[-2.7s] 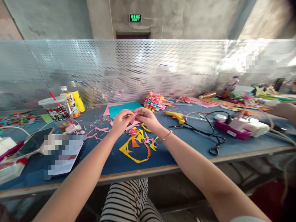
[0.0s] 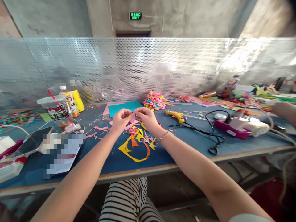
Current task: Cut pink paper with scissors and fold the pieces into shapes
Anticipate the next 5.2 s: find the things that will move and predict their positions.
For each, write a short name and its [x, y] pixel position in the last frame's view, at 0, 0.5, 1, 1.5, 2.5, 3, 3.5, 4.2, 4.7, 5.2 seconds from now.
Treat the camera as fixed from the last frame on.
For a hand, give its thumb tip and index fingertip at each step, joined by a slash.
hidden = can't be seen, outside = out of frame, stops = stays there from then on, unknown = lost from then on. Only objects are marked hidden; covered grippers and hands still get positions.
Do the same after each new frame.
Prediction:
left hand: [134, 114]/[132, 114] [132, 114]/[132, 114] [133, 115]/[132, 117] [132, 114]/[131, 116] [131, 114]/[129, 115] [133, 114]/[131, 114] [133, 114]/[133, 112] [134, 114]/[133, 111] [132, 114]/[129, 109] [131, 114]/[128, 108]
right hand: [136, 112]/[135, 112] [135, 114]/[135, 113] [135, 114]/[135, 116] [136, 113]/[134, 113] [140, 111]/[135, 106] [139, 113]/[132, 111] [137, 114]/[134, 113] stops

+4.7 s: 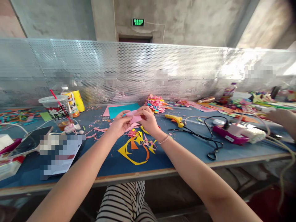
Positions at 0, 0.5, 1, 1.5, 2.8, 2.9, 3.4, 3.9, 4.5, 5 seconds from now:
left hand: [133, 117]/[129, 112] [132, 116]/[129, 111] [132, 117]/[130, 111] [132, 116]/[129, 111] [136, 119]/[136, 115] [136, 119]/[136, 114] [137, 118]/[137, 113] [136, 117]/[136, 112] [135, 116]/[135, 114] [133, 115]/[133, 112]
right hand: [138, 117]/[135, 116] [136, 118]/[135, 116] [136, 118]/[135, 116] [138, 118]/[136, 117] [138, 117]/[137, 110] [138, 118]/[137, 110] [139, 117]/[135, 115] stops

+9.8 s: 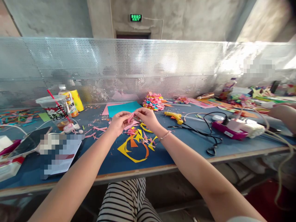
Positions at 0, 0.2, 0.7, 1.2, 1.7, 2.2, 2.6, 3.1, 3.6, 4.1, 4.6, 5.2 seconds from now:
right hand: [135, 112]/[135, 114] [135, 112]/[135, 114] [134, 113]/[136, 120] [136, 113]/[139, 118] [135, 113]/[138, 120] [134, 116]/[137, 120] [135, 115]/[136, 120] [134, 115]/[132, 113] [135, 115]/[132, 115] [136, 115]/[133, 118] [137, 115]/[134, 113] [133, 114]/[134, 118]

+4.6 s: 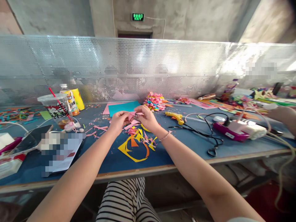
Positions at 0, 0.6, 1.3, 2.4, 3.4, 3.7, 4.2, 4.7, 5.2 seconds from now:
left hand: [131, 112]/[131, 114] [133, 114]/[133, 115] [132, 113]/[129, 117] [131, 112]/[129, 112] [134, 114]/[134, 112] [134, 114]/[133, 112] [133, 113]/[131, 112] [135, 115]/[133, 115] [136, 117]/[134, 119]

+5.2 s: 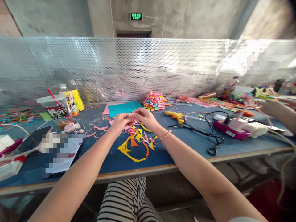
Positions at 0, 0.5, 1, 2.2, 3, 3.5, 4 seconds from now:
left hand: [135, 117]/[133, 119] [136, 119]/[136, 120] [136, 119]/[135, 120] [137, 120]/[135, 121] [130, 114]/[128, 111] [132, 116]/[130, 113] [132, 117]/[131, 113]

